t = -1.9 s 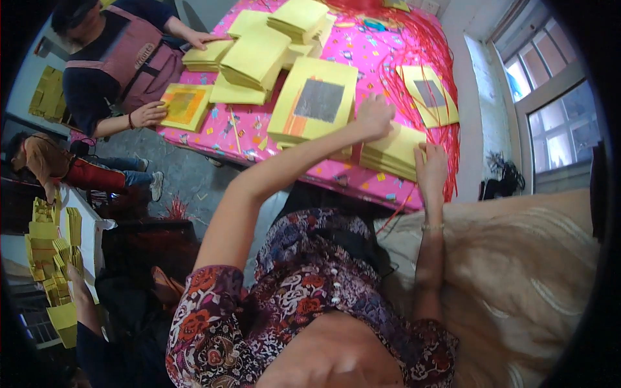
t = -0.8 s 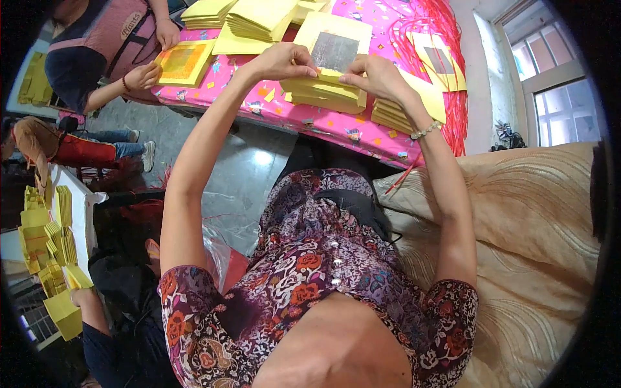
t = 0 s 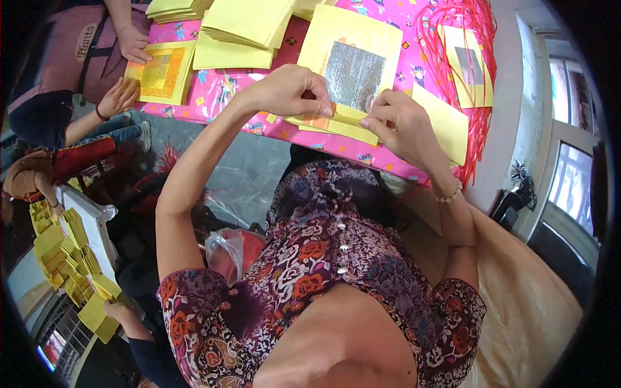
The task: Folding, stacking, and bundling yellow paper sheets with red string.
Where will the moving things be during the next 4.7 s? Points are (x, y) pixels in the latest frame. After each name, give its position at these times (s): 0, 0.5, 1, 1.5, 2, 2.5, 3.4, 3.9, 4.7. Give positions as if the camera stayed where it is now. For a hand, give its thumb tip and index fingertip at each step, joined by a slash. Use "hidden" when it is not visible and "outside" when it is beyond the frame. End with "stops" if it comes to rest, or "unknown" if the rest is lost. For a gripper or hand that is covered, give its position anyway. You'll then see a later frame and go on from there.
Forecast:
yellow paper sheet with silver foil: (351, 72) (353, 72) (345, 68) (343, 59) (348, 62) (346, 65) (343, 63) stops
left hand: (328, 117)/(328, 111) (324, 125)/(328, 114) (316, 80)/(312, 72) (325, 60)/(309, 51) (331, 54)/(312, 48) (329, 56)/(309, 50) (328, 59)/(314, 50) (343, 64)/(325, 52) (350, 78)/(330, 56)
right hand: (367, 123)/(374, 121) (370, 121)/(378, 117) (373, 122)/(376, 100) (376, 80)/(383, 82) (382, 75)/(390, 80) (381, 73)/(393, 83) (374, 71)/(389, 82) (370, 67)/(385, 78) (365, 90)/(374, 90)

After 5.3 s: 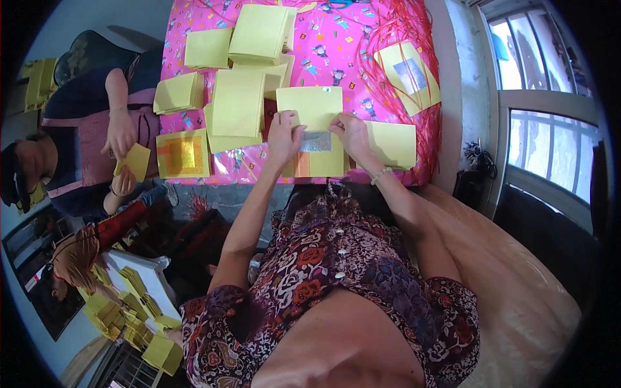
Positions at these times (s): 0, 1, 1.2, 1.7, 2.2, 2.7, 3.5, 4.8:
yellow paper sheet with silver foil: (310, 108) (318, 116) (326, 123) (321, 120) (375, 146) (370, 150) (364, 151) (388, 157)
yellow paper sheet with silver foil: (316, 146) (316, 146) (316, 146) (316, 146) (316, 146) (316, 146) (316, 146) (310, 133)
left hand: (305, 126)/(292, 112) (292, 125)/(292, 114) (295, 128)/(289, 117) (282, 114)/(262, 112) (343, 139)/(331, 123) (349, 152)/(334, 139) (348, 157)/(333, 135) (305, 159)/(304, 153)
right hand: (332, 128)/(336, 126) (323, 127)/(337, 114) (321, 129)/(326, 118) (313, 128)/(318, 125) (378, 130)/(389, 119) (381, 145)/(391, 132) (381, 145)/(390, 138) (332, 158)/(336, 152)

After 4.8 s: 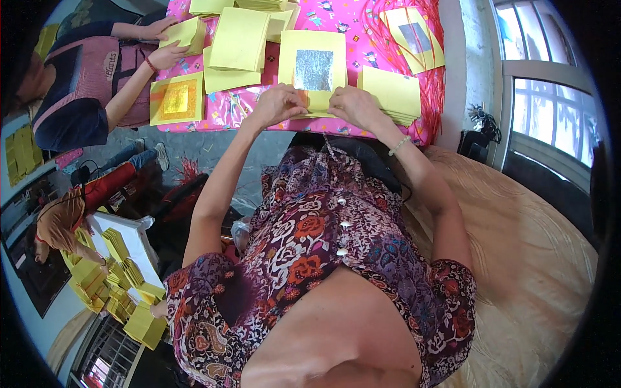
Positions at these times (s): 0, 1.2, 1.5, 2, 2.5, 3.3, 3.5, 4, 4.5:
yellow paper sheet with silver foil: (313, 71) (321, 67) (315, 59) (317, 38) (317, 30) (316, 39) (317, 41) (315, 48) (309, 44)
left hand: (302, 111)/(301, 105) (298, 107)/(300, 90) (291, 79)/(290, 76) (290, 64)/(276, 56) (284, 71)/(269, 63) (284, 73)/(277, 64) (286, 73)/(278, 63) (298, 71)/(289, 63) (307, 72)/(290, 58)
right hand: (332, 112)/(337, 107) (340, 96)/(345, 93) (344, 92)/(347, 84) (339, 71)/(350, 74) (337, 76)/(349, 81) (337, 78)/(349, 83) (336, 78)/(348, 81) (333, 70)/(347, 76) (326, 73)/(338, 70)

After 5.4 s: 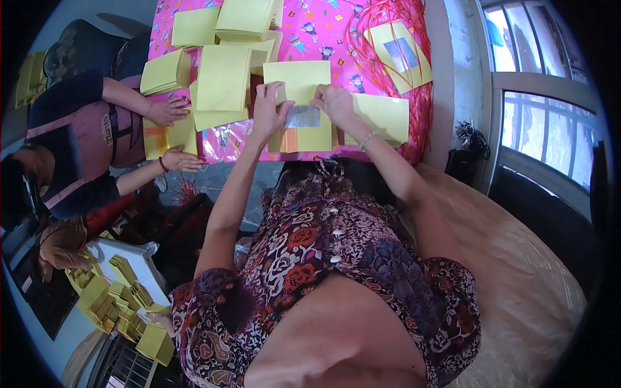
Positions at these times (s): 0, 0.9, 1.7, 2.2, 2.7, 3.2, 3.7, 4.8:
yellow paper sheet with silver foil: (298, 82) (303, 78) (300, 74) (363, 95) (361, 112) (360, 119) (361, 117) (380, 100)
stack of folded yellow papers: (380, 120) (380, 120) (380, 120) (380, 120) (380, 120) (360, 120) (348, 117) (340, 102)
left hand: (292, 101)/(279, 82) (283, 98)/(287, 81) (290, 86)/(286, 85) (349, 113)/(345, 105) (346, 127)/(334, 123) (343, 132)/(329, 124) (348, 138)/(332, 133) (373, 116)/(344, 109)
right hand: (313, 103)/(320, 98) (318, 100)/(327, 88) (319, 95)/(320, 77) (386, 109)/(389, 110) (380, 123)/(387, 123) (377, 129)/(392, 117) (364, 119)/(361, 97) (381, 103)/(384, 103)

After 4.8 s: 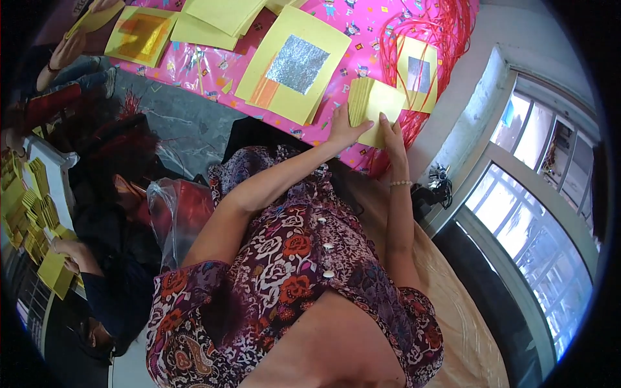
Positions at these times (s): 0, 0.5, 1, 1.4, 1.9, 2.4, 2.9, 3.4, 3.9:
yellow paper sheet with silver foil: (383, 113) (387, 122) hidden hidden hidden hidden (375, 106) (354, 92) (367, 95)
stack of folded yellow papers: (375, 111) (379, 118) (391, 98) (392, 98) (390, 102) (390, 105) (371, 104) (350, 91) (362, 94)
left hand: (372, 124)/(346, 100) (372, 129)/(351, 106) (368, 123)/(356, 89) (365, 123)/(354, 86) (362, 124)/(355, 86) (359, 126)/(355, 89) (356, 105)/(349, 88) (341, 95)/(333, 87) (352, 118)/(337, 104)
right hand: (382, 115)/(381, 114) (387, 124)/(386, 117) (395, 123)/(419, 106) (387, 124)/(405, 107) (384, 127)/(403, 109) (379, 130)/(397, 109) (393, 106)/(402, 100) (357, 98)/(367, 93) (368, 97)/(375, 91)

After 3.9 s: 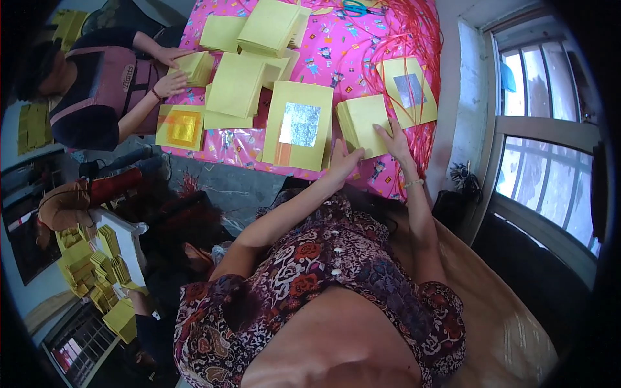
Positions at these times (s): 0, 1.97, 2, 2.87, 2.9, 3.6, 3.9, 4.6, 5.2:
yellow paper sheet with silver foil: (370, 125) (395, 128) (395, 128) (395, 128) (395, 128) hidden hidden hidden hidden
stack of folded yellow papers: (366, 126) (395, 131) (395, 131) (395, 131) (395, 131) (395, 131) (395, 131) hidden hidden
thick stack of folded yellow papers: (236, 85) (250, 90) (254, 88) (347, 117) (349, 118) (358, 116) (366, 123) (351, 145) (383, 128)
left hand: (364, 149)/(352, 142) (251, 89)/(237, 75) (251, 90)/(237, 75) (327, 136)/(325, 89) (328, 137)/(326, 88) (341, 126)/(337, 84) (349, 128)/(346, 79) (346, 142)/(360, 119) (360, 50)/(379, 83)
right hand: (376, 127)/(383, 120) (262, 119)/(273, 91) (263, 118)/(275, 90) (346, 143)/(381, 108) (348, 145)/(382, 109) (358, 137)/(392, 111) (369, 132)/(386, 115) (373, 139)/(383, 95) (405, 136)/(402, 112)

